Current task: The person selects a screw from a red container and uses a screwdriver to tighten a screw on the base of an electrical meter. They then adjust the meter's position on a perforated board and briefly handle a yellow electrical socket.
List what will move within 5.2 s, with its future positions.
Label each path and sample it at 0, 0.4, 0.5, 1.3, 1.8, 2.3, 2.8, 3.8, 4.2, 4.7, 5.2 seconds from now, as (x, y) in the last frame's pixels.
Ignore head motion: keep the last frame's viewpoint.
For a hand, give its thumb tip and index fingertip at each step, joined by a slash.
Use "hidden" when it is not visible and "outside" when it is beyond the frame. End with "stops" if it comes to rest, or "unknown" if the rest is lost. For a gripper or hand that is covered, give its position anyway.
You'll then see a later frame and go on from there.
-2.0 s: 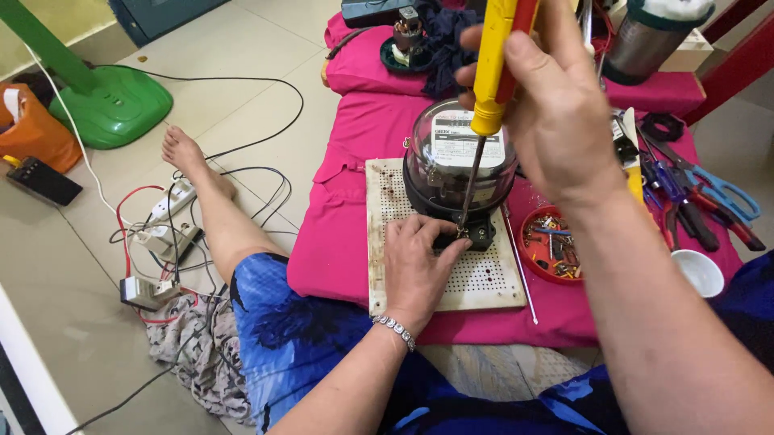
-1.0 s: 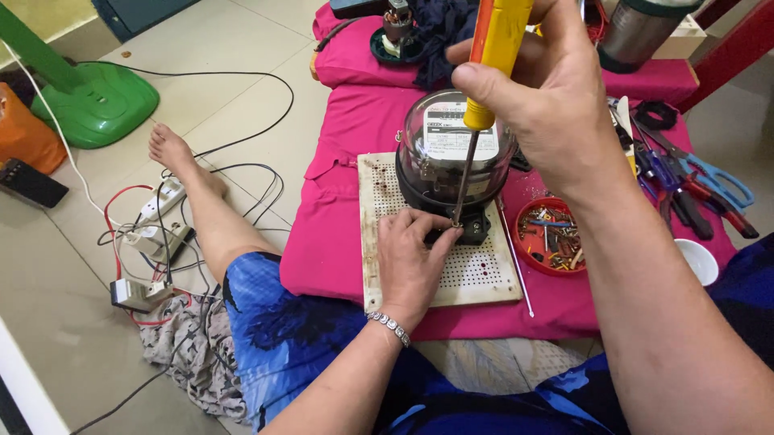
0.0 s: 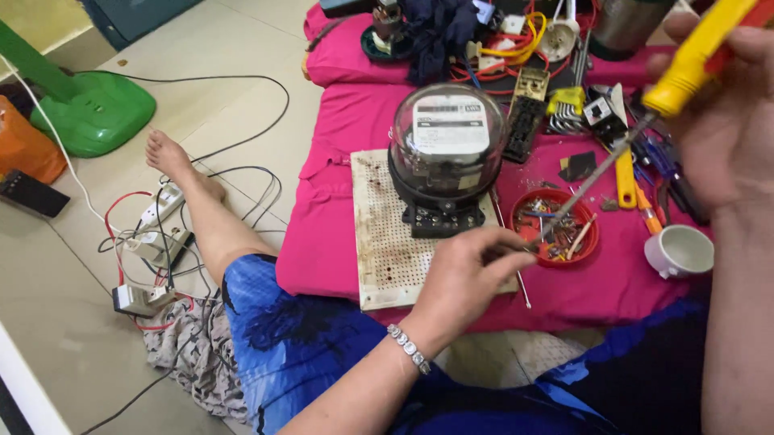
yellow and red screwdriver: (668, 97) (662, 161) (650, 157) (618, 139) (618, 144) (609, 149) (602, 152) (613, 150) stops
small metal screw: (531, 247) (538, 269) (536, 263) hidden hidden hidden hidden hidden hidden hidden hidden
left hand: (525, 261)/(523, 251) (532, 282)/(533, 271) (530, 277)/(532, 265) (535, 230)/(529, 217) (542, 228)/(551, 219) (564, 257)/(558, 249) (574, 274)/(548, 247) (563, 274)/(550, 229) (565, 276)/(556, 224) (566, 275)/(552, 225) (578, 272)/(566, 217)
right hand: (736, 44)/(707, 13) (711, 129)/(694, 126) (697, 136)/(683, 139) (665, 137)/(639, 144) (666, 147)/(636, 150) (654, 151)/(631, 153) (646, 155)/(618, 165) (663, 162)/(627, 163) stops

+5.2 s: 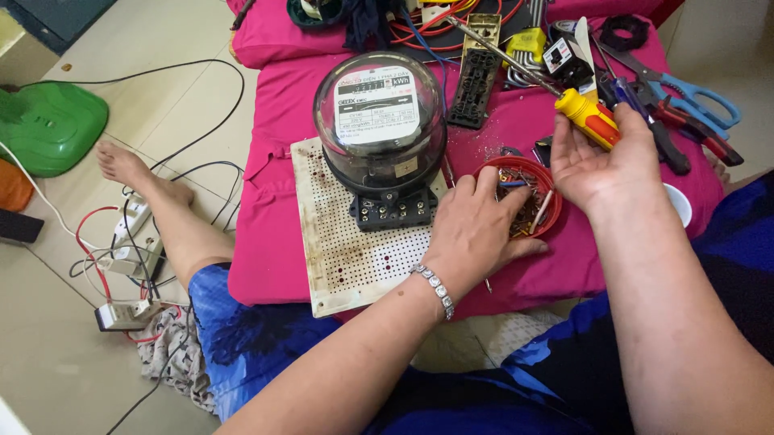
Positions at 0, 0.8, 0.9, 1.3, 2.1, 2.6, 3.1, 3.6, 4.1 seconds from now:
left hand: (541, 244)/(523, 186) (557, 258)/(536, 195) (552, 252)/(524, 184) (541, 251)/(525, 200) (540, 257)/(520, 182) (525, 277)/(502, 220) (521, 270)/(513, 214) (514, 273)/(495, 221) (510, 275)/(509, 213)

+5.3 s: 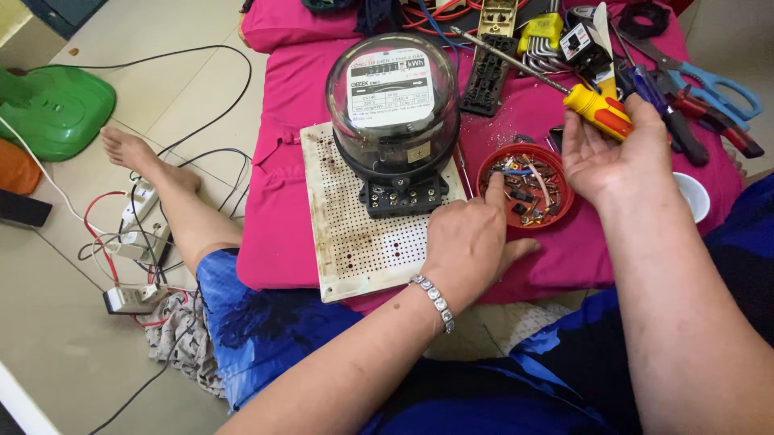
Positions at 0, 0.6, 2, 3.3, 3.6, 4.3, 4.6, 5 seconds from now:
yellow and red screwdriver: (580, 100) (585, 100) (629, 82) (627, 87) (586, 86) (551, 105) (543, 120) (543, 120)
round red container of screws: (525, 186) (525, 186) (545, 224) (549, 230) stops
left hand: (533, 246)/(487, 173) (529, 251)/(515, 222) (521, 253)/(517, 250) (305, 219)/(287, 192) (294, 222)/(295, 221) (307, 219)/(304, 217) stops
right hand: (636, 98)/(602, 106) (641, 98)/(606, 106) (693, 83)/(646, 92) (712, 80)/(664, 85) (668, 72)/(636, 86) (594, 114)/(591, 126) (542, 221)/(528, 214) (557, 218)/(549, 216)

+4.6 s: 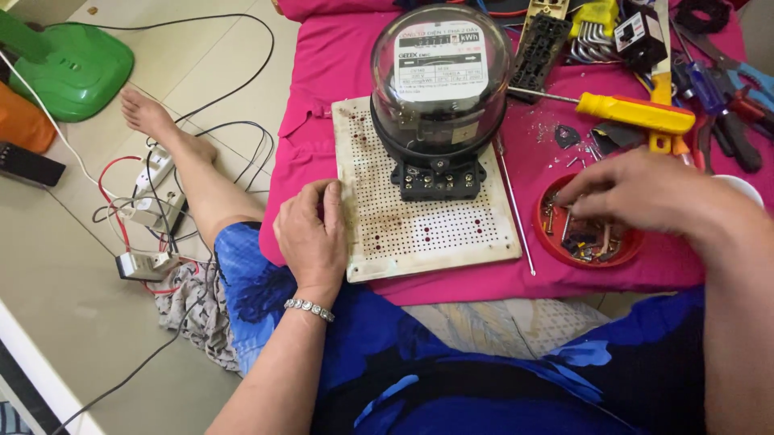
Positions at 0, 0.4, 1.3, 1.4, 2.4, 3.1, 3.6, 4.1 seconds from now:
left hand: (336, 190)/(333, 188) (337, 189)/(333, 188) (339, 188)/(335, 188) (339, 188)/(334, 188) (339, 188)/(335, 188) (339, 188)/(336, 187) (340, 187)/(335, 186) (344, 177)/(335, 168)
right hand: (582, 210)/(565, 204) (595, 209)/(585, 207) (561, 233)/(553, 223) (557, 231)/(553, 223) (586, 189)/(587, 204) (587, 167)/(576, 197) (584, 216)/(574, 218) (562, 145)/(563, 136)

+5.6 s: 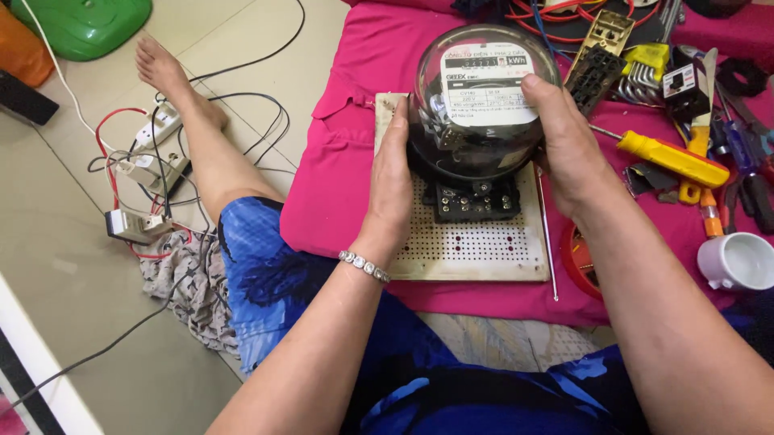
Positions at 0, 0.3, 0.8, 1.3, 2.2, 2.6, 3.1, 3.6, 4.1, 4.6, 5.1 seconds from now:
left hand: (398, 124)/(407, 100) (372, 118)/(396, 99) (393, 131)/(400, 104) (390, 133)/(395, 103) (397, 132)/(400, 102) (395, 128)/(398, 102) (394, 132)/(403, 105) (401, 135)/(409, 106) (406, 143)/(414, 112) (406, 132)/(420, 104) (404, 135)/(414, 106)
right hand: (536, 82)/(513, 77) (579, 72)/(551, 68) (598, 89)/(522, 89) (638, 90)/(560, 100) (633, 90)/(537, 90) (634, 90)/(536, 80) (630, 89)/(539, 80) (633, 91)/(547, 85) (629, 91)/(549, 89) (625, 94)/(548, 85) (620, 95)/(552, 85)

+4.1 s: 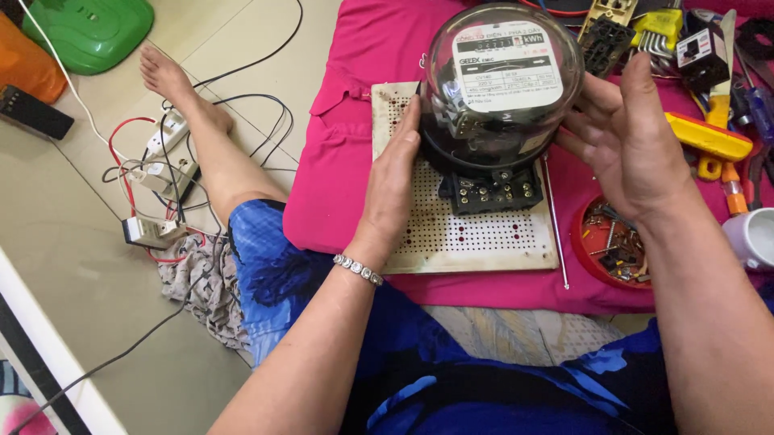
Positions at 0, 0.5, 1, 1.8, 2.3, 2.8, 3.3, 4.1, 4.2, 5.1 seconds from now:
glass-domed electrical meter: (498, 100) (500, 97) (497, 100) (484, 88) (485, 82) (484, 80) (483, 72) (498, 70) (503, 69) (526, 82)
left hand: (411, 136)/(418, 102) (410, 124)/(424, 94) (408, 127)/(418, 96) (402, 124)/(403, 84) (415, 115)/(401, 78) (417, 108)/(403, 72) (418, 102)/(408, 69) (423, 84)/(417, 60) (427, 84)/(420, 60) (445, 97)/(453, 67)
right hand: (651, 66)/(561, 70) (647, 69)/(559, 66) (641, 71)/(564, 66) (628, 67)/(547, 51) (630, 61)/(550, 48) (555, 73)/(540, 46) (564, 52)/(537, 39) (589, 47)/(558, 46) (596, 46)/(561, 46) (635, 66)/(578, 64)

